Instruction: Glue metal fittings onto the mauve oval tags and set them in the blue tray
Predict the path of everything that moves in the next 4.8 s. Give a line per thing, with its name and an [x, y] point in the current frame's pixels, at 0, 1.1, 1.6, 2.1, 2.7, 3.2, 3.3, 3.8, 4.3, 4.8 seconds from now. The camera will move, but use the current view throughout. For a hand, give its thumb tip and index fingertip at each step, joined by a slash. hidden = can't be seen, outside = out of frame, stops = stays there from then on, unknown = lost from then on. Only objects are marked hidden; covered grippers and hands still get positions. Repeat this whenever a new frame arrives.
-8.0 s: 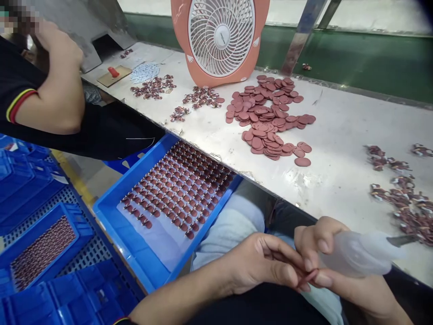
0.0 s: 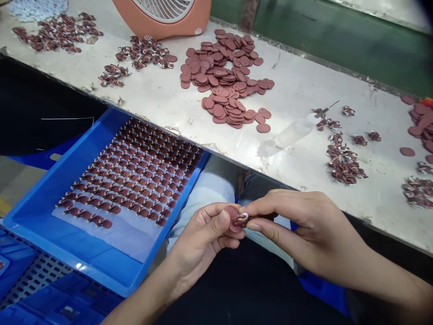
mauve oval tag: [233, 218] [229, 216] [225, 220] [227, 226] [220, 218] [214, 211] [212, 210] [212, 181] [178, 179] [111, 213]
small metal fitting: [242, 218] [236, 225] [233, 230] [232, 228] [231, 225] [219, 213] [219, 212] [212, 192] [170, 187] [105, 222]
left hand: [232, 212]/[238, 219] [229, 211]/[236, 213] [226, 216]/[233, 215] [230, 232]/[234, 220] [216, 211]/[231, 213] [207, 205]/[222, 208] [207, 205]/[223, 207] [198, 191]/[210, 189] [169, 187]/[173, 193] [112, 220]/[112, 220]
right hand: [250, 226]/[233, 217] [248, 227]/[236, 228] [246, 234]/[231, 229] unknown

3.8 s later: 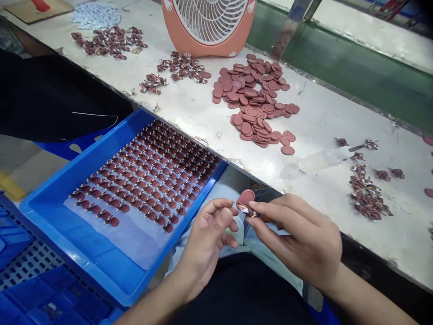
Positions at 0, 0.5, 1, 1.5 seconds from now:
mauve oval tag: [246, 199] [205, 189] [123, 210] [131, 218]
small metal fitting: [246, 209] [197, 196] [115, 218] [123, 220]
left hand: [231, 206]/[237, 204] [197, 196]/[197, 202] [123, 218]/[122, 217] [130, 218]/[131, 216]
right hand: [253, 216]/[249, 207] [220, 225]/[216, 218] [240, 222]/[236, 219] [242, 221]/[238, 219]

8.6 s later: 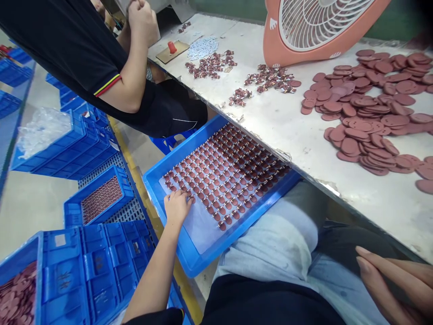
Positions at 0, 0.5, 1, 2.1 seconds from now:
mauve oval tag: [425, 187] [425, 187] [425, 187] [368, 249]
left hand: [192, 198]/[188, 195] [192, 199]/[188, 195] [280, 190]/[287, 180] outside/[412, 258]

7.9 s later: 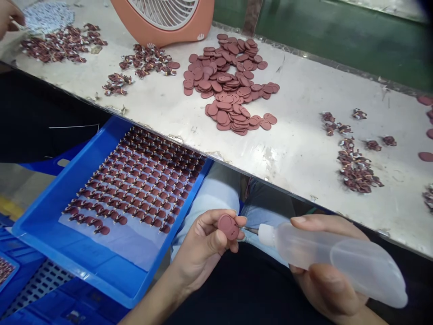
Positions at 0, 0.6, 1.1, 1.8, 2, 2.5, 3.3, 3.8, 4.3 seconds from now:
translucent glue bottle with needle tip: hidden [306, 133] [296, 142] stops
mauve oval tag: [228, 227] hidden hidden [251, 229] [247, 241] [244, 254] [241, 245] [236, 241] [233, 236]
small metal fitting: [388, 141] [388, 141] [369, 163] [326, 211] [282, 223] [255, 240] [252, 238] [247, 239] [244, 236]

